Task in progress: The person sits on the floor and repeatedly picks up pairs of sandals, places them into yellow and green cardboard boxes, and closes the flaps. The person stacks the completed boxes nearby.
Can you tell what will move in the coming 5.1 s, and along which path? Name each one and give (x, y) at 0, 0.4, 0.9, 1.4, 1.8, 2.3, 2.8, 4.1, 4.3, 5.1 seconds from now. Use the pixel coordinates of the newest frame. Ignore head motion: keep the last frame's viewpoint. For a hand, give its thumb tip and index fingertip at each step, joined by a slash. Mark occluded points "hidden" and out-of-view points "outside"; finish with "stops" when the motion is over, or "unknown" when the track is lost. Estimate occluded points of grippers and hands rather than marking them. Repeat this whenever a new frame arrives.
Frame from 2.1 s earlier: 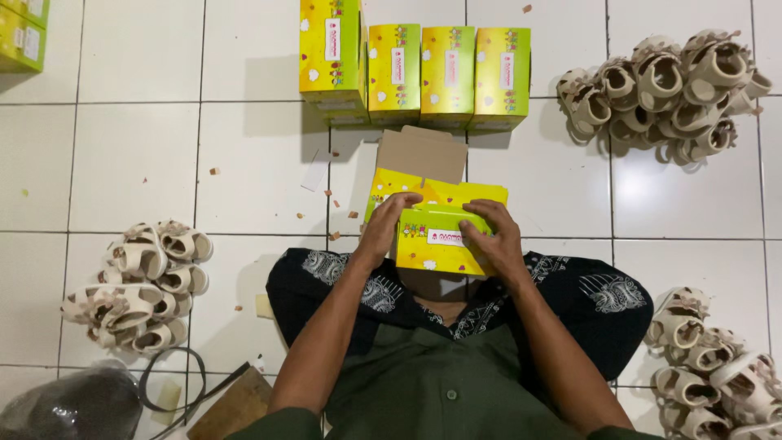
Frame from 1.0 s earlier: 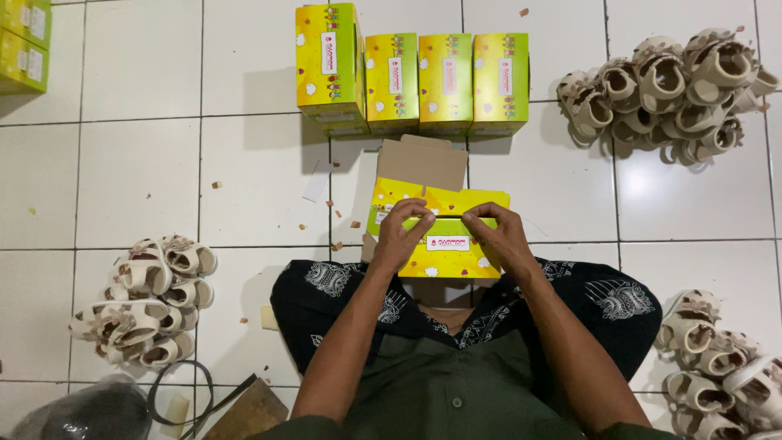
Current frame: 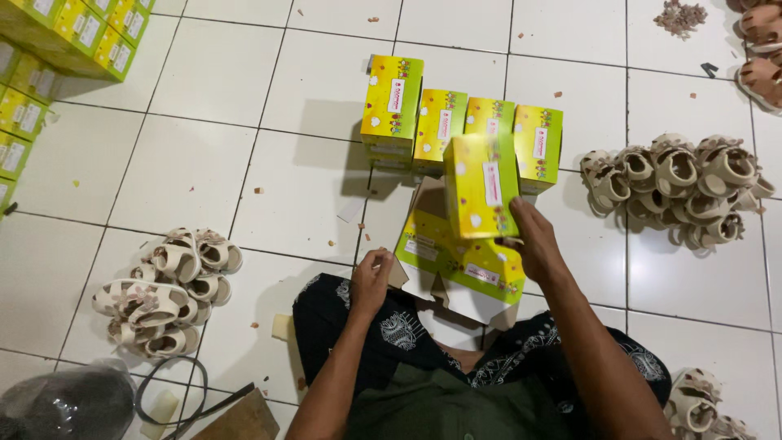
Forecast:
yellow and green shoe box: (483, 186) (449, 105) stops
yellow and green shoe box: (459, 262) (459, 262) (459, 262) (464, 251) (472, 267) (538, 273) (505, 294) (481, 278) (481, 273) (490, 263)
left hand: (389, 255)/(388, 255) (383, 244)/(383, 244) (376, 137)/(365, 130) (414, 263)/(391, 243) (416, 271)/(401, 260) (458, 305)/(449, 298) (476, 260)/(442, 187) (449, 259)/(434, 221) (463, 268)/(448, 216) (467, 268)/(440, 225)
right hand: (517, 203)/(502, 208) (470, 118)/(471, 122) (464, 122)/(471, 100) (516, 276)/(538, 258) (501, 295)/(516, 291) (512, 308)/(508, 305) (503, 286)/(503, 293) (488, 272)/(457, 238) (492, 275)/(457, 239) (484, 274)/(525, 243)

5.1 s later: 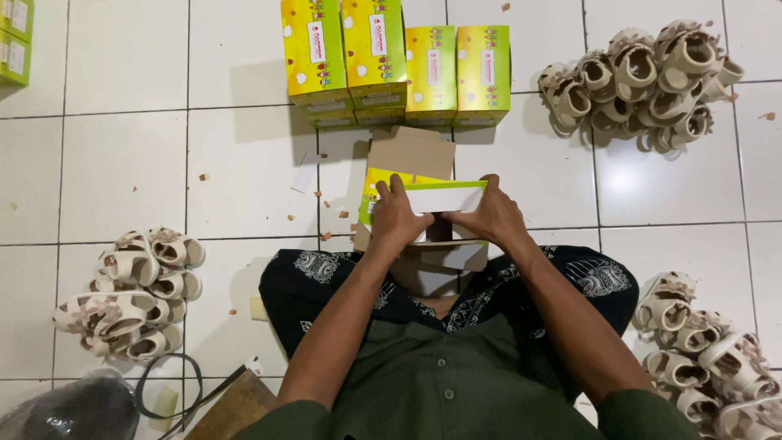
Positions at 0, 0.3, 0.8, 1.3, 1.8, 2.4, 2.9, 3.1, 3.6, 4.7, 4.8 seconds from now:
yellow and green shoe box: (442, 210) (445, 217) (441, 215) (440, 217) (446, 208) (477, 226) (449, 164) (446, 173) (435, 173) (444, 172) (444, 172)
cream child's sandal: (100, 310) (100, 310) (100, 310) (100, 310) (100, 310) (100, 310) (100, 310) (100, 310) (126, 285) (354, 235) (348, 232)
cream child's sandal: (129, 260) (129, 260) (129, 260) (129, 260) (129, 260) (129, 260) (129, 260) (129, 260) hidden (192, 216) (266, 213)
left hand: (429, 218)/(396, 178) (429, 219)/(402, 181) (426, 224)/(393, 189) (428, 223)/(390, 189) (435, 247)/(422, 174) (446, 254)/(442, 215) (349, 216)/(337, 198) (247, 257)/(230, 252) (172, 262)/(181, 261) (207, 238)/(196, 223) (275, 246)/(267, 222)
right hand: (446, 221)/(487, 182) (474, 255)/(489, 185) (456, 217)/(481, 194) (468, 210)/(483, 197) (504, 199)/(484, 206) (543, 223)/(470, 232) (464, 198)/(466, 178) (463, 201)/(460, 179) (446, 225)/(445, 213) (388, 207)/(367, 213) (386, 205)/(364, 209)

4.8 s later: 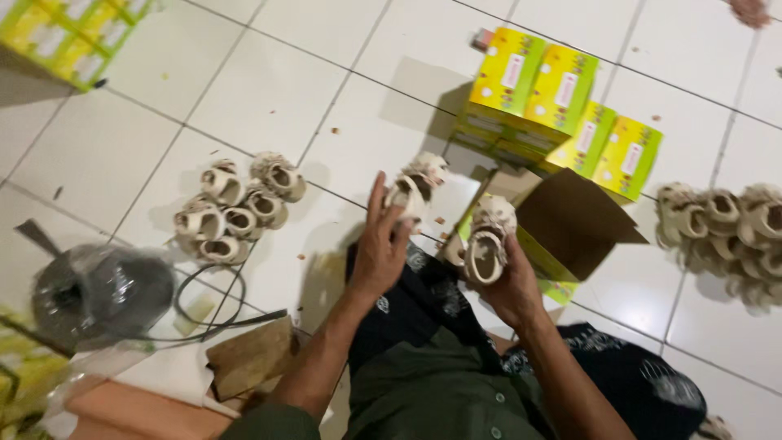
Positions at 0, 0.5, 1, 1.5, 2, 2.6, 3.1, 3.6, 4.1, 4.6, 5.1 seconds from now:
cream child's sandal: (487, 241) (561, 279) (570, 308) (560, 306) (559, 228) (558, 223) (568, 220) stops
cream child's sandal: (415, 191) (503, 275) (521, 294) (511, 292) (502, 276) (510, 272) (572, 307) (625, 248) (557, 229) (559, 232) (596, 253)
left hand: (406, 222)/(405, 198) (473, 231)/(506, 239) (498, 236)/(522, 249) (487, 234)/(512, 254) (529, 240)/(516, 238) (530, 237)/(521, 236) (501, 259)/(536, 262) (516, 238)/(493, 232) (528, 233)/(494, 213) (523, 238)/(494, 218) (528, 245)/(514, 230)
right hand: (513, 235)/(482, 229) (577, 274)/(548, 262) (587, 305)/(557, 288) (577, 306)/(559, 289) (559, 245)/(565, 234) (571, 238)/(567, 234) (537, 335)/(597, 294) (577, 274)/(626, 230) (548, 248)/(551, 224) (548, 252)/(546, 230) (612, 254)/(623, 265)

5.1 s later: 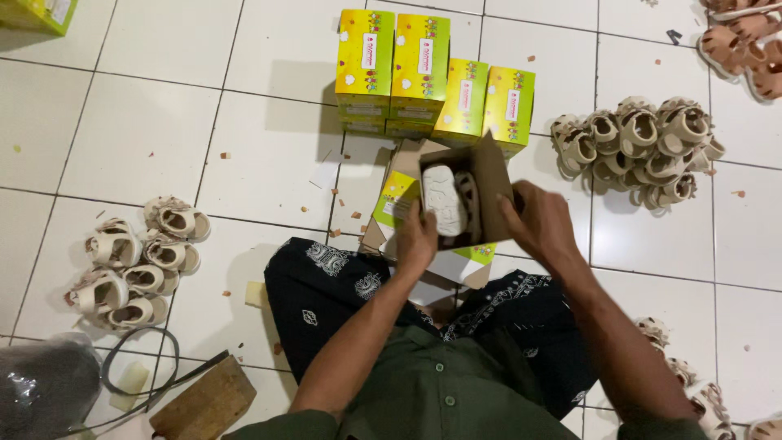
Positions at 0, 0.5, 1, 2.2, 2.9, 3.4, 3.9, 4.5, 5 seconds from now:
yellow and green shoe box: (462, 198) (449, 224) (447, 232) (447, 232) (446, 223) (449, 229) stops
left hand: (433, 213)/(421, 202) (433, 216)/(441, 193) (415, 216)/(424, 192) (416, 209)/(418, 202) (405, 184)/(422, 193) (443, 213)/(439, 197) (440, 204)/(440, 202) (435, 201)/(428, 205) (424, 195)/(417, 198)
right hand: (499, 201)/(514, 208) (485, 219)/(496, 203) (490, 217)/(480, 203) (481, 233)/(483, 209) (464, 210)/(468, 195) (479, 203)/(468, 200) (474, 205)/(468, 204) (467, 202)/(471, 205) (464, 214)/(470, 212)

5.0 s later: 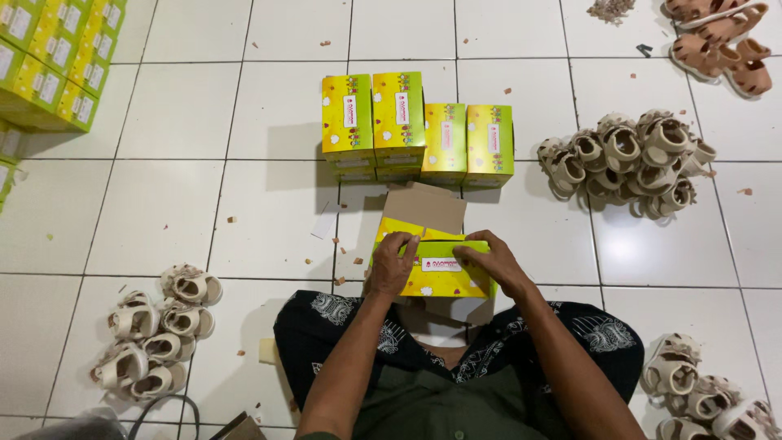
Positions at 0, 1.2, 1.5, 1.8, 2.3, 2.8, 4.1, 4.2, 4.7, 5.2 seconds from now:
yellow and green shoe box: (442, 269) (447, 124) stops
yellow and green shoe box: (425, 230) (437, 263) (442, 258) (440, 257) (440, 257) (440, 257) (487, 269) (495, 263) (444, 247) (446, 257)
left hand: (417, 238)/(411, 240) (386, 260)/(379, 249) (392, 260)/(380, 246) (383, 273)/(371, 264) (406, 342)/(388, 347) (418, 345)/(404, 338) (435, 323)/(433, 310) (444, 328)/(446, 325) (464, 247)/(407, 165) (427, 270)/(407, 230)
right hand: (459, 250)/(466, 246) (489, 202)/(498, 197) (486, 271)/(502, 268) (511, 289)/(523, 278) (532, 317)/(529, 299) (484, 278)/(508, 265) (479, 312)/(472, 310) (481, 300)/(480, 322) (468, 290)/(462, 268) (490, 253)/(486, 236)

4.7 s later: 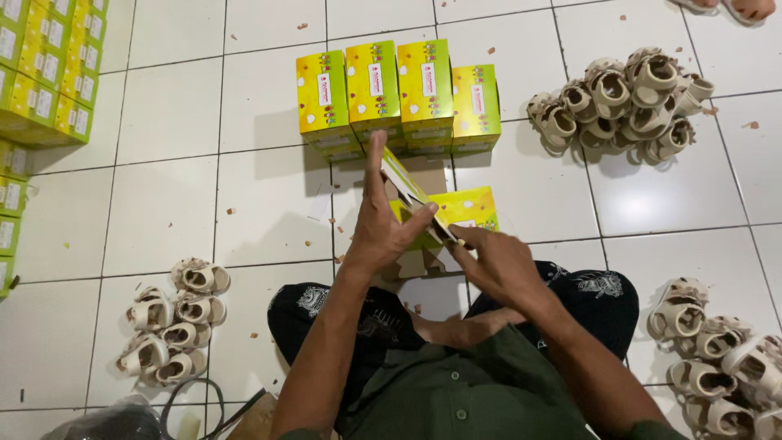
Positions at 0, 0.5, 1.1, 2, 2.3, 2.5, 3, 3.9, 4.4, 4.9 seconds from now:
yellow and green shoe box: (419, 204) (431, 219) (432, 220) (439, 230) stops
left hand: (440, 204)/(374, 128) (416, 236)/(393, 199) (400, 233)/(390, 211) (430, 237)/(401, 191) (423, 236)/(400, 199) (430, 237)/(394, 192) (431, 237)/(396, 192) (430, 231)/(398, 207) (432, 238)/(397, 211) (445, 244)/(392, 198)
right hand: (453, 247)/(447, 228) (476, 212)/(471, 195) (456, 194)/(438, 186) (450, 224)/(424, 202) (448, 223)/(418, 200) (501, 194)/(495, 161) (467, 234)/(479, 197) (457, 230)/(483, 207) (456, 230)/(480, 208) (482, 216)/(482, 210)

